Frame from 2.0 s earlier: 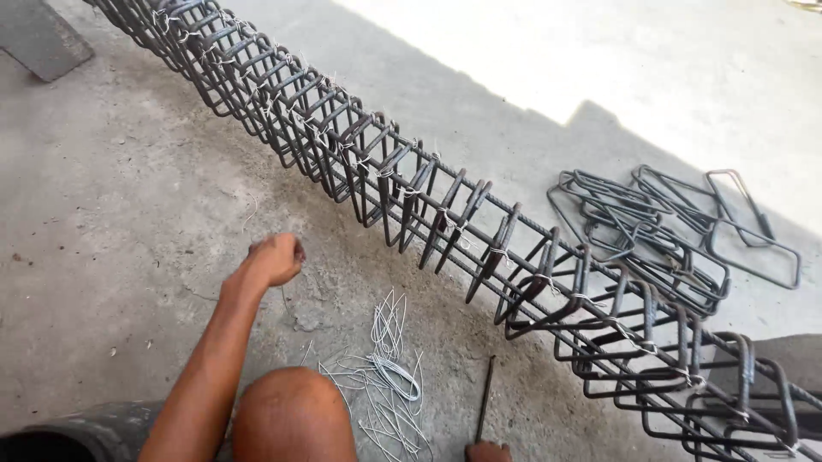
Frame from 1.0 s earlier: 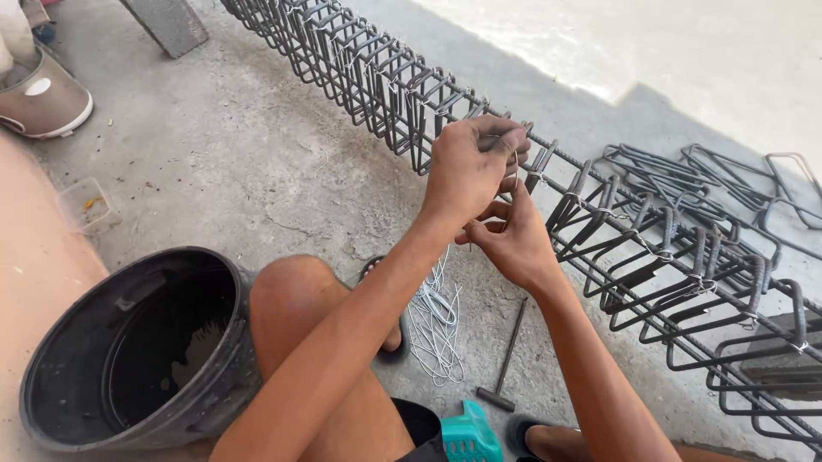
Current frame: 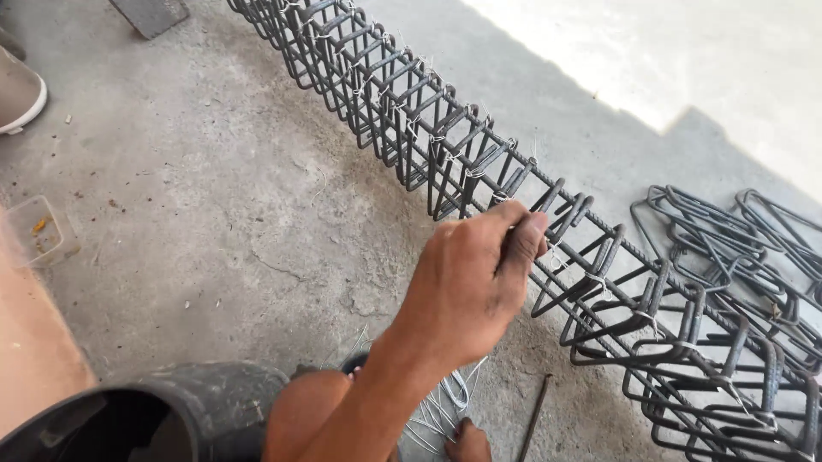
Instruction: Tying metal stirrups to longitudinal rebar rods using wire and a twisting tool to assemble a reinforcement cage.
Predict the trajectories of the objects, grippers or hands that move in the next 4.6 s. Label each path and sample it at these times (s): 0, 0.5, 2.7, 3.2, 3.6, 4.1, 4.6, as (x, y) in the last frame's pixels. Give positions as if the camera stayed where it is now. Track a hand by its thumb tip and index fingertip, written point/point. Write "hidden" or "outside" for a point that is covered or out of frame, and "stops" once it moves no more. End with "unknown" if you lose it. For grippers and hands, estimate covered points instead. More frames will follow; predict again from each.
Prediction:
left hand: (547, 223)/(542, 268) (519, 202)/(515, 245) (520, 367)/(501, 357) unknown
right hand: (456, 448)/(461, 436) (444, 398)/(436, 398) (535, 233)/(527, 252) (558, 211)/(568, 228) (552, 231)/(562, 256) (553, 222)/(561, 245) (545, 223)/(556, 242)

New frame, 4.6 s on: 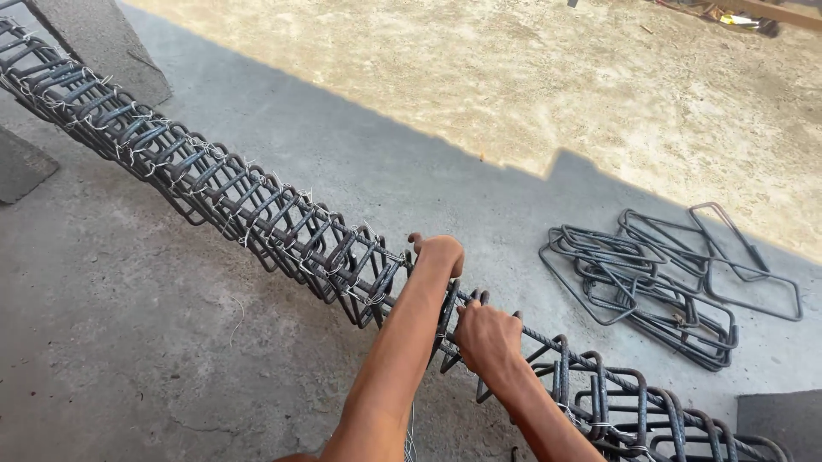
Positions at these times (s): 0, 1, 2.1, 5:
T-handled metal twisting hook: (514, 454) (514, 454) (514, 454) (621, 452)
left hand: (444, 276)/(442, 272) (447, 272)/(441, 269) (464, 294)/(446, 276) (452, 274)/(466, 281)
right hand: (463, 309)/(478, 322) (494, 312)/(489, 303) (464, 271)/(465, 276) outside

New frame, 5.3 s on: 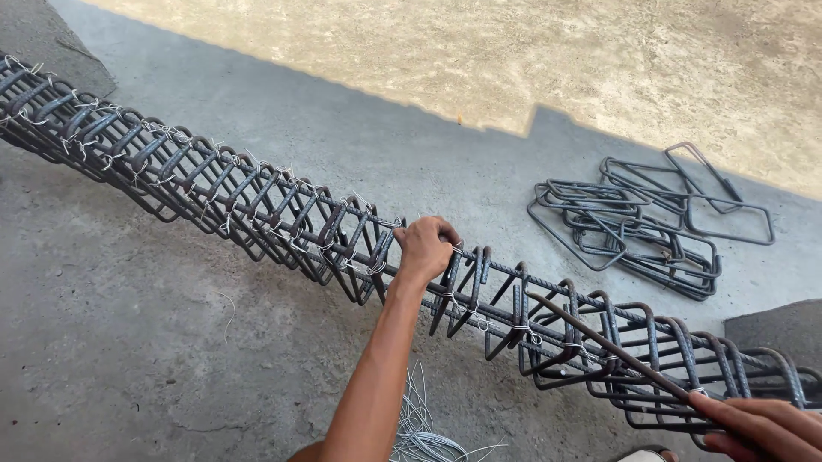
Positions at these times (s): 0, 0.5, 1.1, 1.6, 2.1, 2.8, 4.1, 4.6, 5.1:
T-handled metal twisting hook: (623, 355) (635, 366) (609, 365) (590, 277) (555, 280) (512, 164) (502, 193) (566, 234) (573, 249)
left hand: (443, 248)/(460, 251) (450, 236)/(452, 228) (465, 248)/(455, 243) (452, 247)/(455, 243) (456, 245)/(457, 242) (454, 245)/(459, 243) (449, 247)/(456, 243) (460, 240)/(458, 235) (468, 239)/(454, 244)
right hand: (711, 441)/(702, 403) (693, 414)/(711, 386) (691, 414)/(697, 404) (636, 317)/(662, 344) (603, 320)/(628, 328) (542, 136)/(547, 146) (532, 159)/(524, 156) (601, 208)/(627, 244) (621, 230)/(629, 250)

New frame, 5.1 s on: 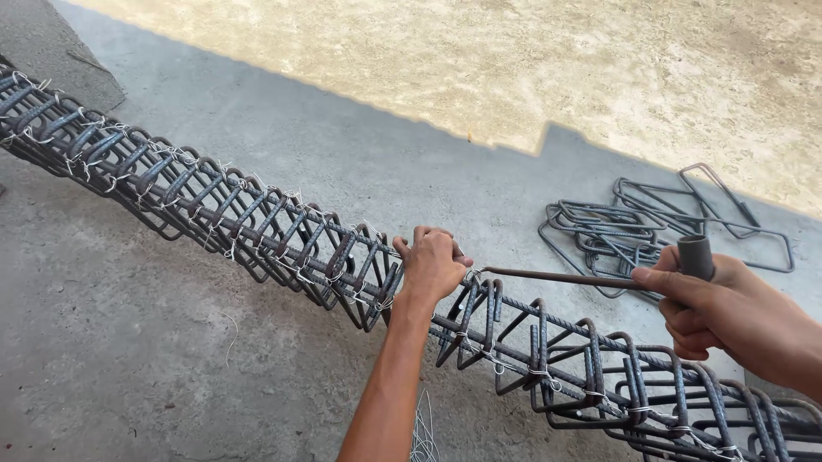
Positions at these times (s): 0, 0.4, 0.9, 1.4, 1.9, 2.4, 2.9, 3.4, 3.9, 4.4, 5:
T-handled metal twisting hook: (588, 280) (564, 265) (523, 219) (526, 208) (536, 245) (548, 228) (556, 231) (536, 216) (520, 210) (559, 212) (555, 220)
left hand: (477, 263)/(462, 267) (499, 292)/(466, 265) (491, 262)/(453, 244) (479, 263)/(455, 242) (483, 271)/(464, 246) (485, 267)/(463, 244) (489, 264)/(463, 264) (484, 272)/(468, 259) (486, 277)/(481, 264) (484, 283)/(482, 268) (457, 272)/(481, 270)
right hand: (646, 269)/(654, 292) (589, 248)/(628, 285) (524, 150)/(527, 178) (542, 130)/(525, 107) (651, 217)/(528, 199) (681, 178)/(606, 173) (658, 216)/(633, 171) (598, 199)/(592, 179) (545, 147)/(594, 156) (596, 153)/(614, 190) (576, 158)/(601, 166)

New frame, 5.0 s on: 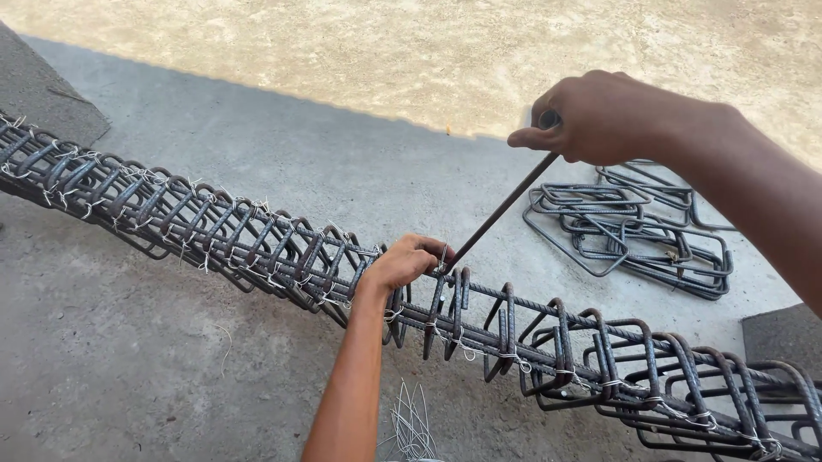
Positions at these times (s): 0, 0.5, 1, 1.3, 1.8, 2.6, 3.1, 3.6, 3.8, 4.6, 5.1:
T-handled metal twisting hook: (507, 203) (533, 224) (520, 285) (499, 293) (469, 299) (419, 196) (500, 190) (513, 212) (530, 224) (530, 249) (512, 282)
left hand: (428, 264)/(454, 260) (462, 275)/(454, 259) (454, 281)/(457, 261) (452, 277)/(454, 251) (446, 285)/(453, 243) (460, 283)/(456, 253) (470, 287)/(451, 258) (471, 278)/(445, 275) (466, 283)/(442, 276) (436, 281)/(442, 271) (433, 273)/(441, 279)
right hand: (515, 140)/(546, 145) (558, 156)/(594, 197) (582, 318)/(607, 286) (607, 320)/(578, 310) (537, 368)/(518, 362) (368, 149)/(409, 140) (528, 110)/(551, 114) (585, 143)/(569, 121) (582, 226)/(582, 147) (597, 264)/(630, 255) (545, 306)/(579, 304)

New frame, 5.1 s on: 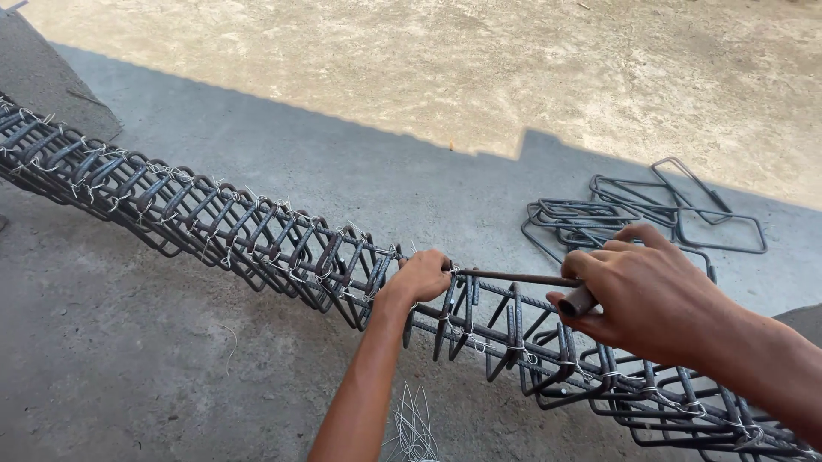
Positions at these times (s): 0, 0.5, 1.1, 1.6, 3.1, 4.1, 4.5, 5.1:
T-handled metal twisting hook: (524, 278) (468, 206) (421, 201) (536, 251) outside stops
left hand: (441, 277)/(448, 284) (447, 269)/(440, 257) (440, 280)/(439, 277) (475, 301)/(465, 303) (436, 395)/(404, 392) (453, 440)/(418, 431) (457, 432)/(424, 419) (470, 435)/(437, 416)
right hand: (553, 302)/(585, 302) (470, 140)/(471, 134) (397, 143)/(407, 143) (563, 175)/(557, 165) outside outside outside outside

